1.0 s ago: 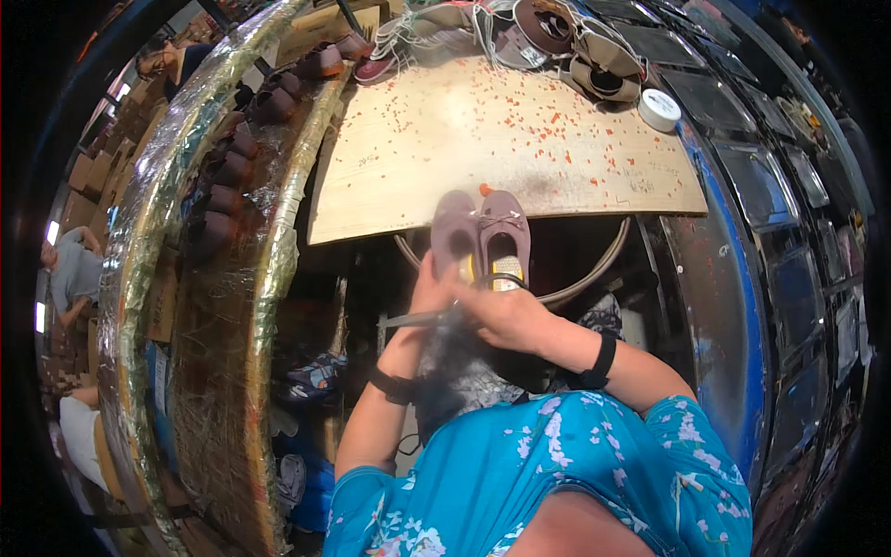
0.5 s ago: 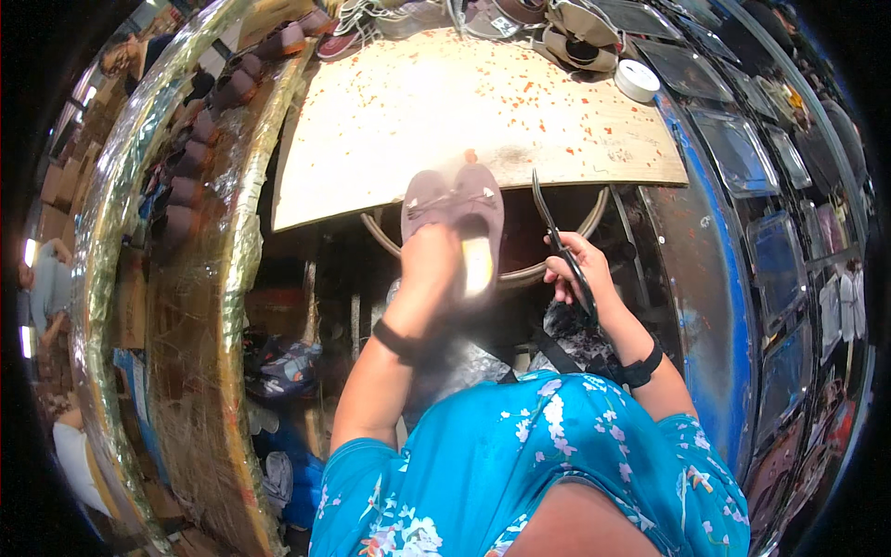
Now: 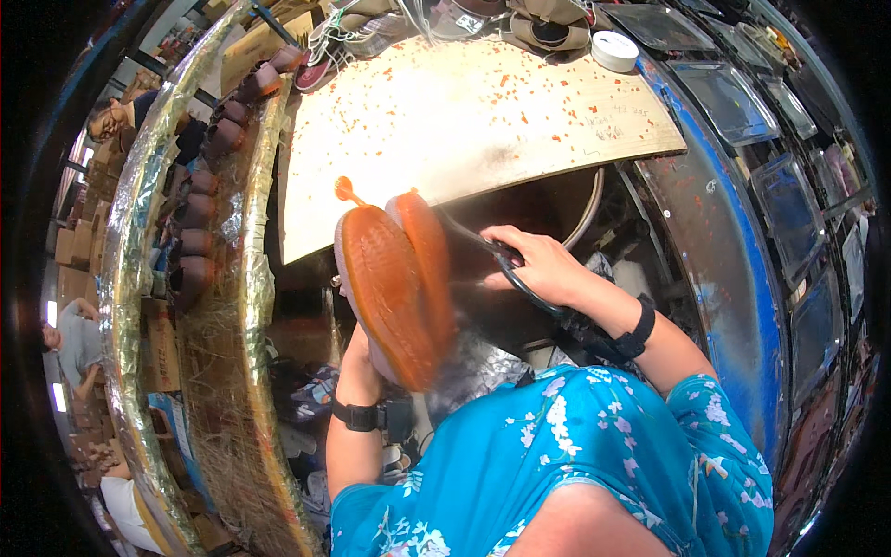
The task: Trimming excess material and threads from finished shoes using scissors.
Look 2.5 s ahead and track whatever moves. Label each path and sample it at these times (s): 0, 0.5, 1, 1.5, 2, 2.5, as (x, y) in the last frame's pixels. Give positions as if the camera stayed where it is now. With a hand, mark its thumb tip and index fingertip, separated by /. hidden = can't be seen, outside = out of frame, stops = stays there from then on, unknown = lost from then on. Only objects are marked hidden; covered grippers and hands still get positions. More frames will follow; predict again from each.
pair of mauve shoes with orange soles: (397, 285) (421, 294) (406, 283) (382, 270) (394, 260) (426, 231)
black-handled scissors: (497, 253) (510, 262) (522, 277) (500, 297) (490, 300) (555, 242)
left hand: (377, 297)/(403, 286) (426, 295)/(435, 286) (392, 272)/(425, 270) (366, 272)/(389, 250) (403, 260)/(429, 250) (433, 251)/(415, 250)
right hand: (490, 286)/(490, 237) (504, 296)/(502, 252) (524, 308)/(522, 265) (511, 322)/(503, 284) (501, 327)/(489, 288) (558, 268)/(560, 235)

